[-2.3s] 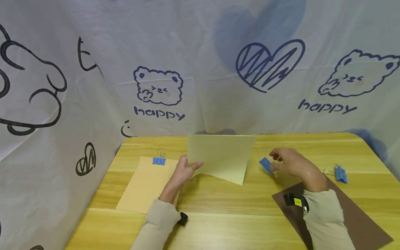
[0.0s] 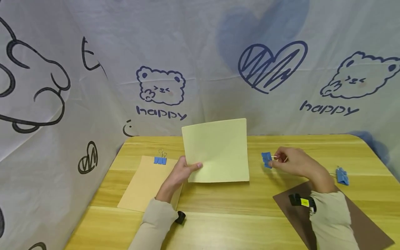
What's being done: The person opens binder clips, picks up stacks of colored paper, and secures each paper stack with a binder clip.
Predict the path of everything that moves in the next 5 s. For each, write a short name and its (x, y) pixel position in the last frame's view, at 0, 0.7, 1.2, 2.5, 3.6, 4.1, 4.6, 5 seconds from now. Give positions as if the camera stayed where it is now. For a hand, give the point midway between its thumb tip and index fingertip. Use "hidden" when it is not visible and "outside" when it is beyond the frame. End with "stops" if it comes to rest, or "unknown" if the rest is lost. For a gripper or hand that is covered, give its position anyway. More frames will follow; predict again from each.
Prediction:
pale yellow-green paper stack: (217, 151) (218, 154) (217, 155) (222, 158) (223, 159) stops
blue binder clip: (267, 160) (266, 153) (263, 155) (261, 156) (257, 155) (255, 156) stops
right hand: (266, 161) (265, 155) (262, 155) (260, 156) (256, 156) (255, 157) stops

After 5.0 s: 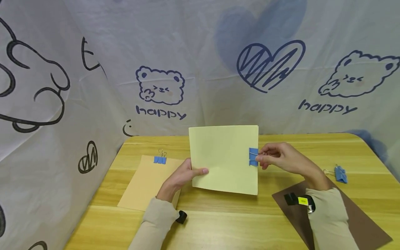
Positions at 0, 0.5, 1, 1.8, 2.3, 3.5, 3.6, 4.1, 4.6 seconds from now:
pale yellow-green paper stack: (225, 159) (226, 166) (233, 194) (223, 201) (221, 201) (219, 202) (219, 202) (222, 204) (222, 204)
blue binder clip: (253, 157) (254, 161) (256, 178) (239, 177) (229, 173) stops
left hand: (207, 163) (206, 164) (205, 167) (214, 170) (211, 167) (204, 166) (204, 166) (205, 164) (211, 162)
right hand: (253, 157) (254, 161) (255, 174) (238, 174) (241, 160) (294, 149) (300, 150) (318, 156) (324, 162)

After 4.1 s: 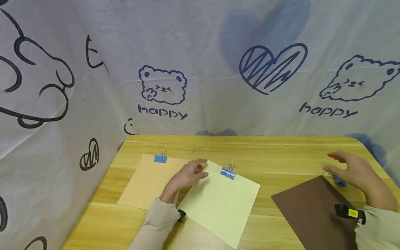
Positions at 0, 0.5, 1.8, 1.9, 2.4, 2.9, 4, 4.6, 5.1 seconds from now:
blue binder clip: (339, 181) (339, 181) (340, 181) (340, 181) (337, 182) (339, 184) (355, 179) (362, 177) (367, 172)
left hand: (206, 164) (211, 162) (237, 175) (239, 176) (251, 180) (258, 181) (282, 191) (295, 198) (299, 200)

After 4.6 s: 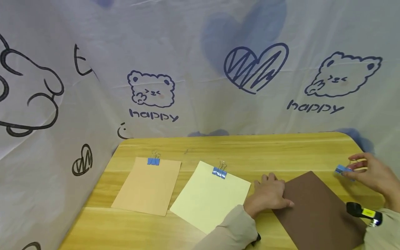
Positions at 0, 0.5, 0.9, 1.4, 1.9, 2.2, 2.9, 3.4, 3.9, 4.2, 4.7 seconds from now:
brown paper stack: (317, 211) (317, 211) (317, 211) (319, 215) (320, 216) (318, 215) (300, 198) (281, 183) (246, 163) (234, 163) (234, 164)
blue binder clip: (343, 171) (346, 167) (349, 165) (350, 164) (349, 164) (349, 165) (348, 164) (346, 165) (336, 166) (333, 166) (329, 165)
left hand: (284, 194) (288, 197) (290, 198) (291, 199) (293, 200) (291, 195) (274, 175) (254, 169) (223, 158) (212, 152) (213, 156)
right hand: (338, 164) (342, 162) (346, 159) (346, 159) (346, 160) (346, 159) (342, 156) (341, 160) (332, 163) (330, 162) (324, 160)

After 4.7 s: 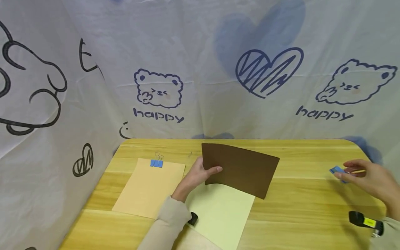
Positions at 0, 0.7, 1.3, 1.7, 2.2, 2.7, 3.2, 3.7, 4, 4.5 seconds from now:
blue binder clip: (339, 173) (315, 173) (299, 173) (291, 169) (284, 165) (278, 163) (278, 164) (278, 164) (276, 163) (273, 163)
right hand: (333, 168) (310, 170) (294, 169) (288, 166) (282, 161) (277, 160) (277, 161) (278, 161) (276, 160) (272, 160)

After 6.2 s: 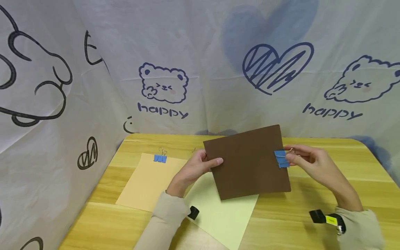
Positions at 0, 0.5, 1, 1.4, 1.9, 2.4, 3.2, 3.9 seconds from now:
brown paper stack: (249, 164) (261, 168) (270, 185) (274, 191) (275, 193) (282, 199) (299, 209) (298, 212)
blue binder clip: (282, 159) (290, 159) (288, 164) (288, 166) (288, 165) (291, 168) (295, 175) (294, 179)
left hand: (221, 158) (219, 164) (236, 172) (244, 171) (244, 171) (247, 179) (219, 161) (202, 155)
right hand: (279, 150) (286, 148) (280, 150) (278, 152) (280, 151) (281, 155) (281, 164) (280, 166)

